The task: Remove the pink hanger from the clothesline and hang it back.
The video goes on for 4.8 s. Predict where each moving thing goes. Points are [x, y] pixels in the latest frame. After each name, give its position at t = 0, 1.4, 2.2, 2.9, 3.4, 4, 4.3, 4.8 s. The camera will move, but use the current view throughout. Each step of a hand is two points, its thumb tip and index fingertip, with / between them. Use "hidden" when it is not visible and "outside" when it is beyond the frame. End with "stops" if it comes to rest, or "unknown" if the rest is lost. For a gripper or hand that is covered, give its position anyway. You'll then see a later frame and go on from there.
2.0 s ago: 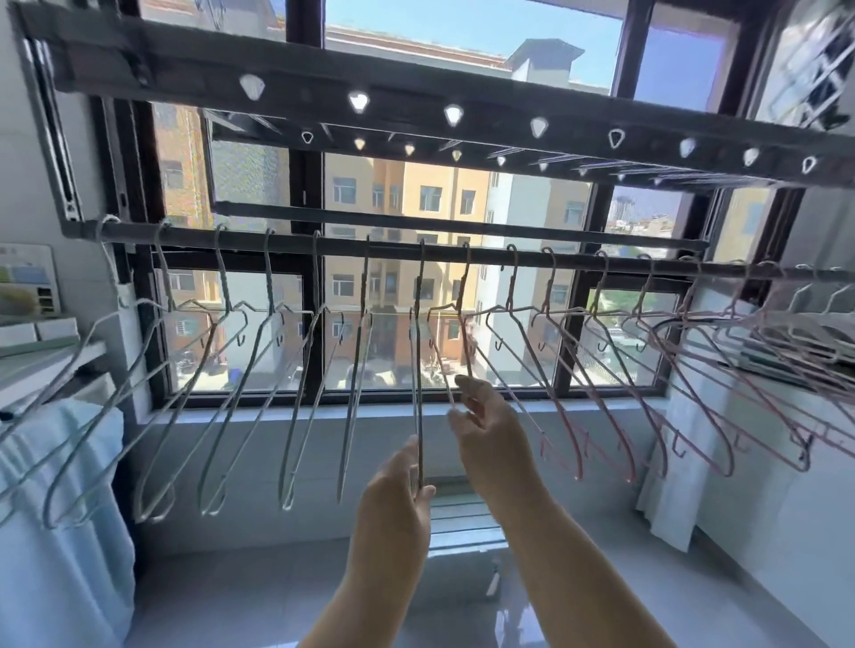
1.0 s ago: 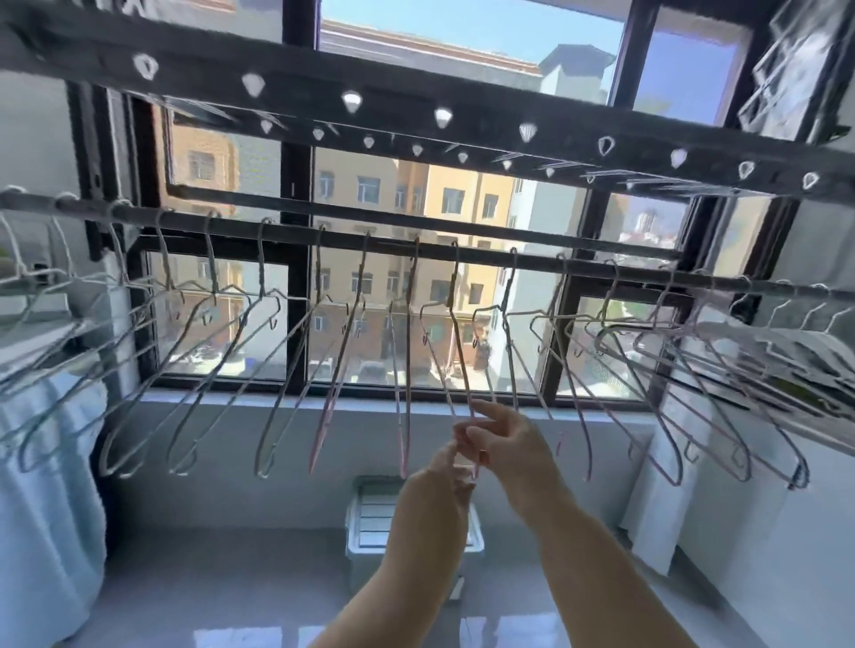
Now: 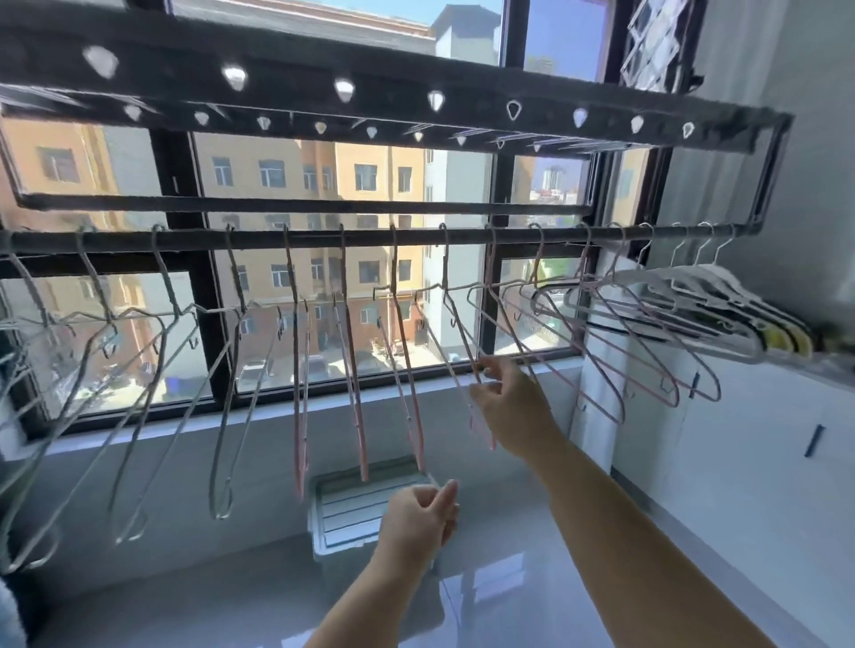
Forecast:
left hand: [458, 484]/[462, 503] [486, 433]/[498, 429] [521, 461]/[511, 417] [508, 390]/[494, 357] [535, 402]/[506, 385] [510, 413]/[501, 389] [503, 419]/[494, 393] [502, 439]/[471, 411]
right hand: [471, 377]/[479, 355] [458, 378]/[452, 358] [527, 386]/[529, 369] [551, 362]/[532, 355] [542, 364]/[527, 321] [493, 371]/[475, 364] [483, 379]/[468, 366] [503, 356]/[496, 321]

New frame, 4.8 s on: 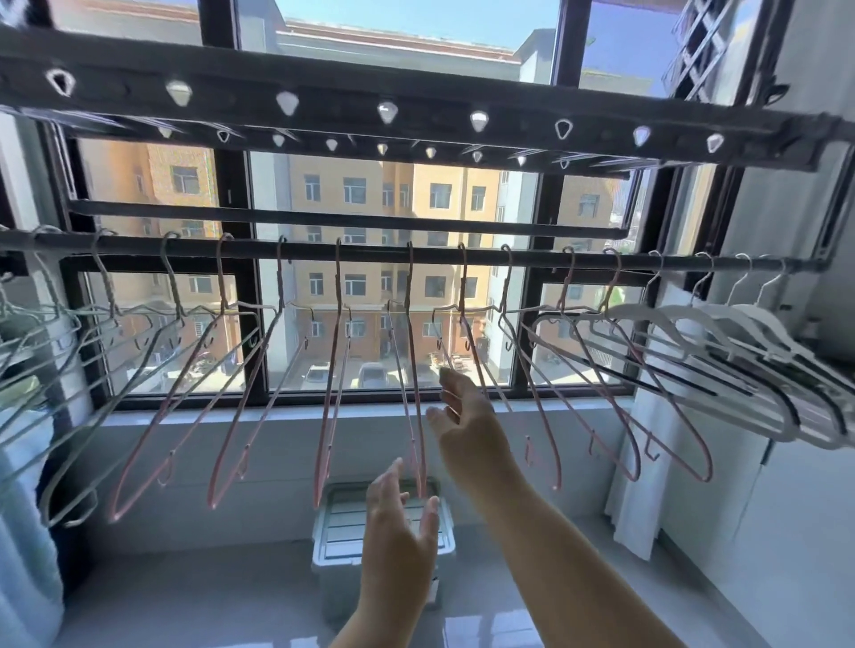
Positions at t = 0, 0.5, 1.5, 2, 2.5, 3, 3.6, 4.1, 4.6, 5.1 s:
pink wire hanger: [588, 381] [588, 381] [588, 381] [585, 385] [589, 389] [600, 393] [561, 386] [548, 387] stops
pink wire hanger: [644, 383] [644, 383] [644, 383] [644, 383] [644, 383] [644, 383] [644, 383] [660, 386] [669, 388] [669, 380]
left hand: [433, 498]/[407, 459] [591, 536]/[550, 467] [627, 497]/[590, 450] [673, 539]/[673, 537] [671, 481]/[667, 470] [681, 487]/[693, 471] [633, 489]/[665, 479] [725, 498]/[691, 461] [730, 492]/[720, 456] [726, 480]/[716, 446]
right hand: [429, 404]/[435, 362] [548, 447]/[533, 440] [620, 437]/[608, 417] [627, 427]/[615, 413] [643, 431]/[624, 412] [657, 433]/[639, 413] [622, 426]/[601, 410] [707, 437]/[695, 412] [721, 450]/[721, 419] [726, 441]/[720, 411]

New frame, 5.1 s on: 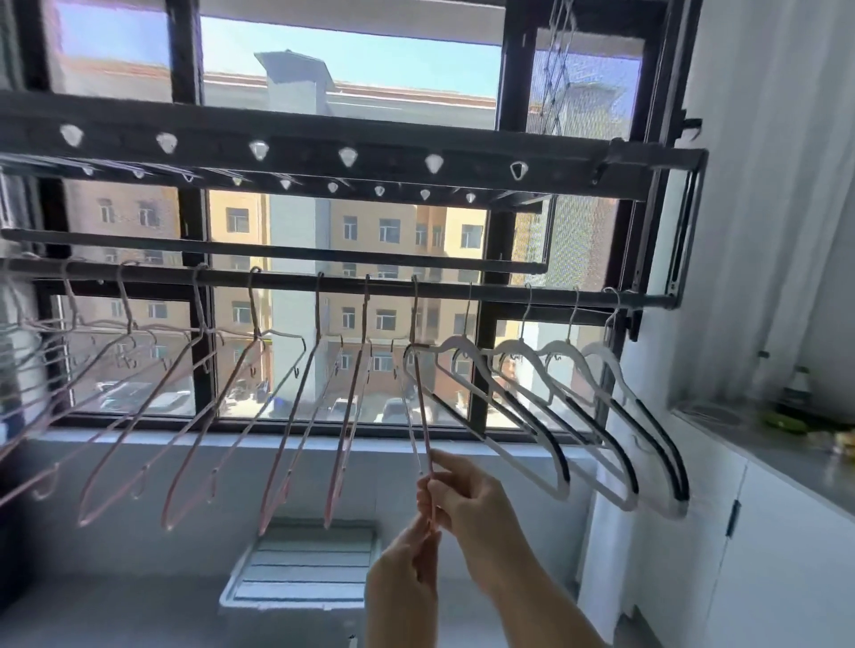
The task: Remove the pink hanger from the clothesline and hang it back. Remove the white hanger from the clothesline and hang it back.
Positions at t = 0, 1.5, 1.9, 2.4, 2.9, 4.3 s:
white hanger with black grips: [488, 412] [483, 407] [515, 412] stops
white hanger with black grips: [554, 417] [554, 417] [554, 417] [535, 415] [532, 412] [557, 418]
white hanger with black grips: [601, 421] [601, 421] [587, 400] [603, 417] stops
left hand: [446, 536]/[437, 495] [529, 517]/[511, 457] [584, 515]/[595, 487] [638, 560]/[617, 489] [616, 541]/[572, 466] [642, 558]/[606, 496]
right hand: [429, 488]/[422, 453] [500, 437]/[494, 425] [590, 413]/[579, 393] [547, 437]/[545, 431] [549, 426]/[531, 424] [646, 432]/[628, 410]

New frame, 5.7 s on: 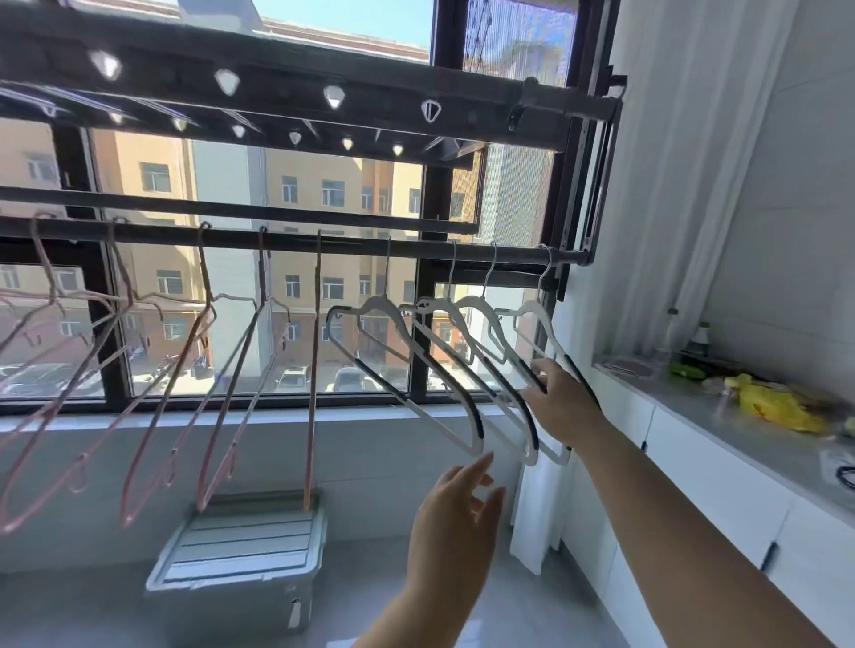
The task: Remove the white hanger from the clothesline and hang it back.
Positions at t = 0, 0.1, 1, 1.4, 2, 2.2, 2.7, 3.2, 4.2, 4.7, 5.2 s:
pink wire hanger: hidden hidden hidden hidden hidden hidden hidden hidden [290, 373] [284, 370] [305, 364]
left hand: [504, 483]/[494, 439] [507, 486]/[497, 441] [552, 484]/[522, 429] [554, 488]/[544, 442] [487, 426]/[439, 382] [496, 418]/[417, 370] [485, 459]/[448, 403] [476, 459]/[455, 402] [347, 451]/[306, 393] [319, 473]/[298, 411] [334, 469]/[311, 401]
right hand: [526, 386]/[525, 367] [526, 385]/[519, 376] [495, 373]/[490, 333] [509, 392]/[492, 368] [511, 393]/[495, 370] [495, 372]/[485, 341] [447, 398]/[435, 380] [454, 398]/[436, 386] [331, 390]/[336, 367] [298, 393]/[302, 366] [331, 395]/[323, 360]

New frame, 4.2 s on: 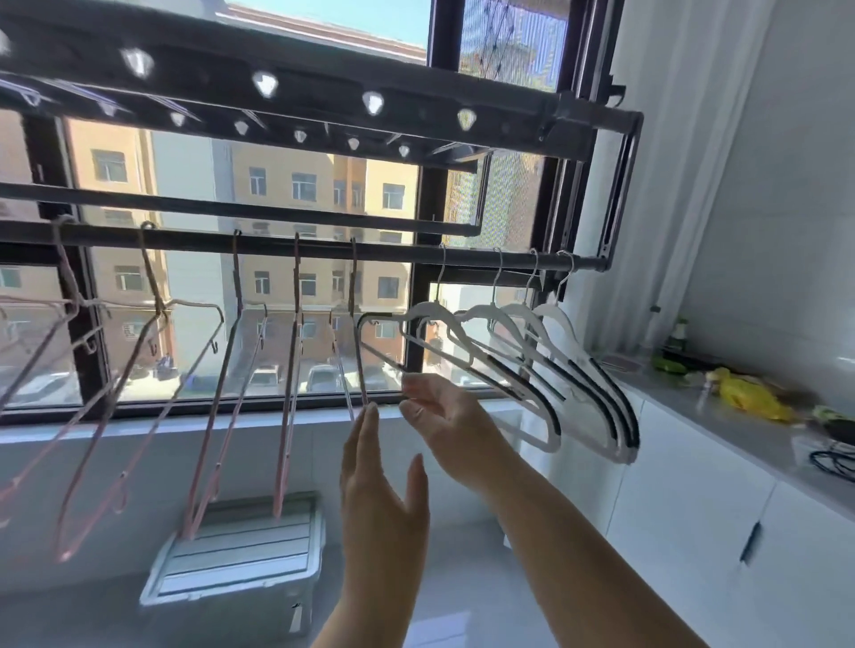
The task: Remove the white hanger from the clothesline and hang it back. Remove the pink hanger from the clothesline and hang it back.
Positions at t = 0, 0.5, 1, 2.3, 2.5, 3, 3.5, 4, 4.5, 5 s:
pink wire hanger: [289, 401] [289, 401] [289, 401] [289, 401] [289, 401] [289, 401] [224, 388] [212, 386] [210, 399] [197, 401]
pink wire hanger: hidden hidden hidden [285, 386] [287, 387] [320, 385] [322, 395] stops
left hand: [417, 457]/[374, 400] [386, 479]/[365, 419] [402, 474]/[384, 409] [299, 479]/[283, 422] [308, 482]/[290, 424] [336, 479]/[317, 422] [217, 475]/[181, 413] [223, 511]/[234, 462] [203, 538]/[222, 485] outside
right hand: [399, 397]/[396, 374] [358, 400]/[356, 372] [388, 401]/[375, 366] [264, 417]/[259, 393] [277, 415]/[275, 388] [307, 415]/[306, 390] [212, 404]/[227, 352] [229, 418]/[234, 366] [214, 424]/[232, 378] [6, 475]/[76, 399]

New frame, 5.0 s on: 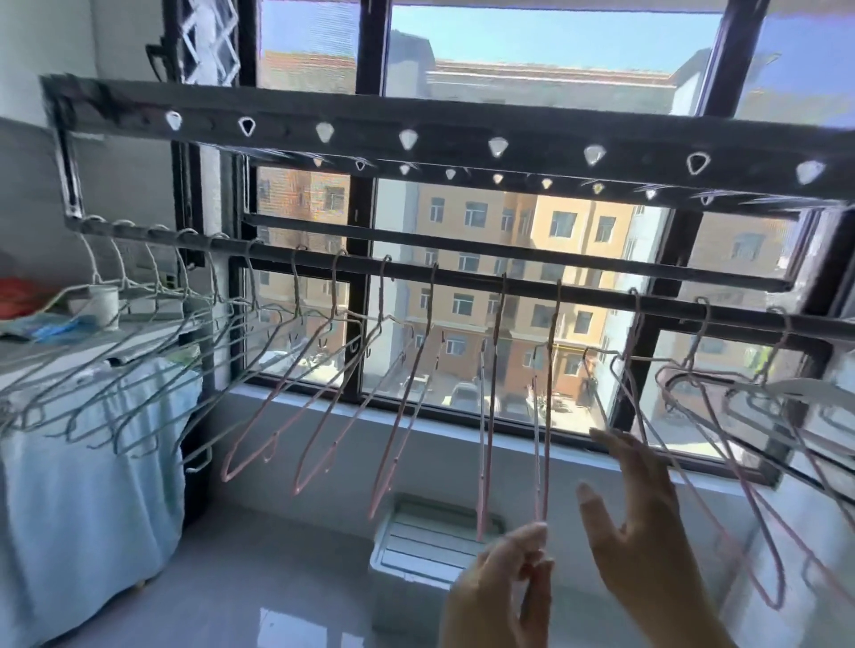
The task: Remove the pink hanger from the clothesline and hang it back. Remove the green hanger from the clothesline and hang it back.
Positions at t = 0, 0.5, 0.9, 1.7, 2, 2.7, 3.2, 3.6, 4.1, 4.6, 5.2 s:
pink wire hanger: [291, 387] [291, 387] [291, 387] [291, 387] [291, 387] [291, 387] [291, 387] [285, 381] [286, 364] stops
pink wire hanger: [350, 394] [350, 394] [350, 394] [350, 394] [350, 394] [380, 393] [394, 394] [428, 403] stops
pink wire hanger: [407, 408] [407, 408] [413, 391] [429, 402] [442, 407] stops
green wire hanger: [254, 381] [254, 381] [254, 381] [254, 381] [254, 381] [254, 381] [254, 381] [254, 381] [250, 366] stops
left hand: [568, 590]/[562, 535] [407, 453]/[375, 406] [402, 453]/[401, 412] [388, 453]/[392, 411] [332, 477]/[328, 434] [338, 470]/[332, 417] [348, 478]/[327, 418] [186, 416]/[174, 373] [204, 424]/[212, 394] [211, 417]/[220, 388] [215, 434]/[223, 408]
right hand: [578, 492]/[578, 433] [450, 453]/[454, 398] [400, 399]/[413, 377] [402, 403]/[408, 382] [352, 387]/[373, 355] [333, 413]/[359, 373] [344, 408]/[363, 376] [267, 360]/[276, 328] [248, 376]/[269, 355] [250, 381]/[268, 349] [244, 377]/[265, 336]

